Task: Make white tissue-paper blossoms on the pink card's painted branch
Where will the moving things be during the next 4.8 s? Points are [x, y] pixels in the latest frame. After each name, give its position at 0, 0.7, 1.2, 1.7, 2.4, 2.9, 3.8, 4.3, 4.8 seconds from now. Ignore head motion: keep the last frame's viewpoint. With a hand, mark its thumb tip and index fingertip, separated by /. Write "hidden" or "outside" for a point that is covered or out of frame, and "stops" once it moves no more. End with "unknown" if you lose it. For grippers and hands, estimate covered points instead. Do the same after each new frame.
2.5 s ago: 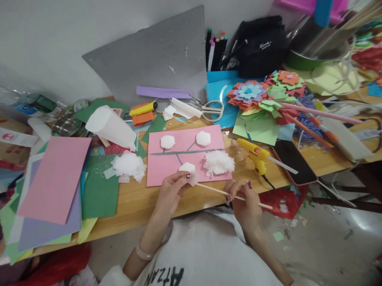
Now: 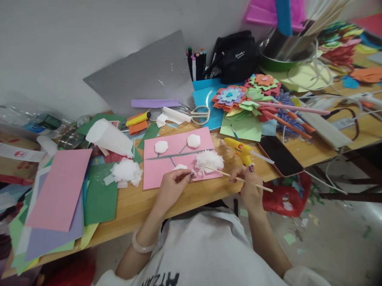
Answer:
thin wooden stick: [239, 179] [236, 174] [236, 178] [213, 161] [207, 157] [215, 160] [233, 166] [224, 174] [212, 184]
small white tissue piece: [198, 172] [202, 165] [202, 166] [199, 166] [200, 166] hidden hidden hidden hidden
left hand: [192, 175]/[193, 173] [198, 166]/[200, 165] [195, 166]/[199, 165] [194, 168]/[200, 166] [196, 169]/[199, 169] [201, 176]/[198, 165] [199, 177]/[198, 166] [120, 184]/[122, 182] [119, 176]/[115, 173]
right hand: [249, 166]/[231, 182] [238, 162]/[228, 175] [236, 166]/[226, 181] [210, 145]/[211, 169] [195, 143]/[203, 163] unknown

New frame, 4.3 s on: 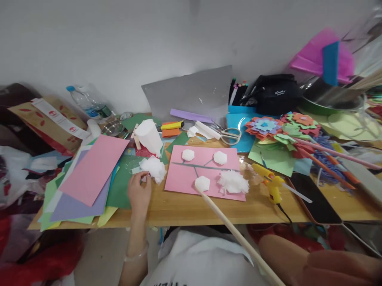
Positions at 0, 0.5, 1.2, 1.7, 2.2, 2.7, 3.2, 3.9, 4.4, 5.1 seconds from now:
thin wooden stick: [264, 193] [255, 198] [239, 197] [240, 202] [240, 202] [241, 203] [245, 205] [243, 205] [250, 209] [267, 197]
small white tissue piece: [136, 170] [136, 170] [136, 170] [135, 171] [201, 179] [202, 180] [204, 179] [203, 185] [208, 185] [227, 175]
left hand: [148, 175]/[149, 174] [147, 168]/[143, 165] [127, 170]/[126, 170] [136, 171]/[133, 175] [196, 176]/[192, 168] [204, 179]/[202, 172] [203, 181]/[199, 172] [207, 185]/[205, 175] [210, 181]/[207, 177] [223, 180]/[222, 168]

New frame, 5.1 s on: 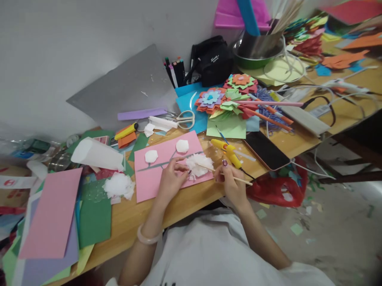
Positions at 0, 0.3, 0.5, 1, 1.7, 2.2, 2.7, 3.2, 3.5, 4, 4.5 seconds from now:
thin wooden stick: [223, 174] [224, 175] [229, 180] [214, 177] [177, 159] [182, 161] [183, 162] [183, 163] [201, 171] [220, 190] [207, 211]
small white tissue piece: [191, 164] [195, 166] [195, 167] [193, 169] [170, 177] [171, 178] [172, 178] hidden hidden hidden hidden
left hand: [187, 172]/[184, 160] [189, 168]/[189, 156] [188, 167]/[188, 155] [187, 168]/[187, 156] [178, 185]/[176, 173] [179, 185]/[177, 172] [179, 185]/[178, 173] [179, 185]/[177, 173] [179, 185]/[177, 173] [183, 189]/[186, 196] [169, 194]/[170, 214]
right hand: [224, 163]/[216, 180] [224, 165]/[215, 180] [227, 168]/[218, 184] [209, 165]/[206, 181] [169, 146]/[175, 161] [181, 146]/[183, 161] [183, 147]/[184, 162] [173, 164]/[181, 173] [191, 163]/[193, 173] [231, 175]/[215, 194] [190, 204]/[185, 216]

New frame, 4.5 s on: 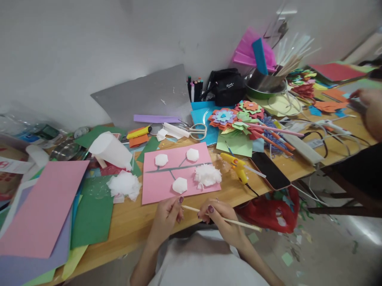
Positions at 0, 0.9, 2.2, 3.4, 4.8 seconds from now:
thin wooden stick: [221, 218] [242, 215] [239, 213] [235, 216] [216, 204]
small white tissue piece: hidden hidden [113, 193] [169, 189] [195, 193]
left hand: [183, 197]/[180, 218] [131, 191]/[127, 182] [110, 198]/[115, 194] [166, 189]/[166, 187] [192, 194]/[195, 189]
right hand: [206, 208]/[197, 221] [234, 194]/[225, 200] [230, 196]/[223, 201] [224, 198]/[217, 208] [202, 199]/[202, 196]

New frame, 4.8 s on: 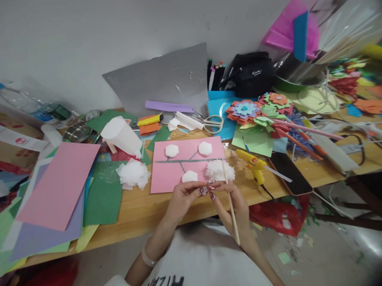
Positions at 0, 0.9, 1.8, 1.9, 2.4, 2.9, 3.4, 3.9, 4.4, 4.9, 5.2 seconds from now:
thin wooden stick: [230, 203] [230, 203] [237, 209] [241, 209] [246, 202] [271, 209] [259, 205] [252, 196] [256, 188] [243, 170] [265, 190]
small white tissue piece: [208, 189] [209, 190] [216, 197] [219, 195] [221, 185] [223, 172] [221, 166] [220, 166] [222, 166] [222, 164] hidden
left hand: [206, 189]/[207, 184] [212, 189]/[207, 179] [215, 200]/[211, 178] [217, 198]/[212, 178] [227, 192]/[214, 178] [218, 174]/[217, 156] [217, 168]/[224, 156] [215, 166]/[224, 156] [215, 166]/[224, 159] [214, 163]/[221, 163] [211, 163]/[220, 161]
right hand: [215, 195]/[216, 192] [217, 194]/[217, 199] [222, 200]/[224, 203] [224, 198]/[228, 203] [227, 192]/[234, 198] [277, 200]/[247, 194] [259, 189]/[240, 196] [252, 181]/[233, 189] [249, 169]/[232, 182] [236, 155]/[227, 174] [258, 170]/[239, 184]

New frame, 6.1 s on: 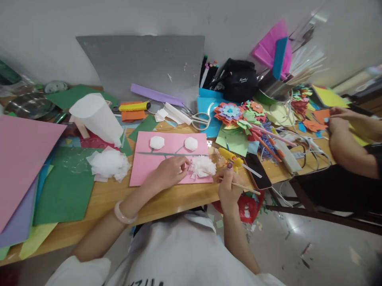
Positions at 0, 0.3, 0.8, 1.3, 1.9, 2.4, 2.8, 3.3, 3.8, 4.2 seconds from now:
thin wooden stick: [235, 184] [231, 183] [222, 179] [214, 186] [219, 211] [206, 206] [231, 210] [223, 195] [229, 202] [227, 204]
left hand: [184, 168]/[188, 167] [185, 171]/[187, 171] [181, 171]/[186, 171] [182, 172]/[186, 172] [182, 172]/[185, 173] [181, 172]/[186, 173] [178, 168]/[183, 167] [110, 173]/[109, 167] [106, 167]/[101, 155] [106, 176]/[110, 164]
right hand: [229, 167]/[213, 179] [225, 166]/[210, 178] [219, 165]/[206, 178] [206, 171]/[202, 183] [215, 196]/[206, 201] [202, 194]/[201, 204] [228, 194]/[212, 195] [219, 185]/[217, 184] [226, 190]/[222, 191] [223, 191]/[219, 193]

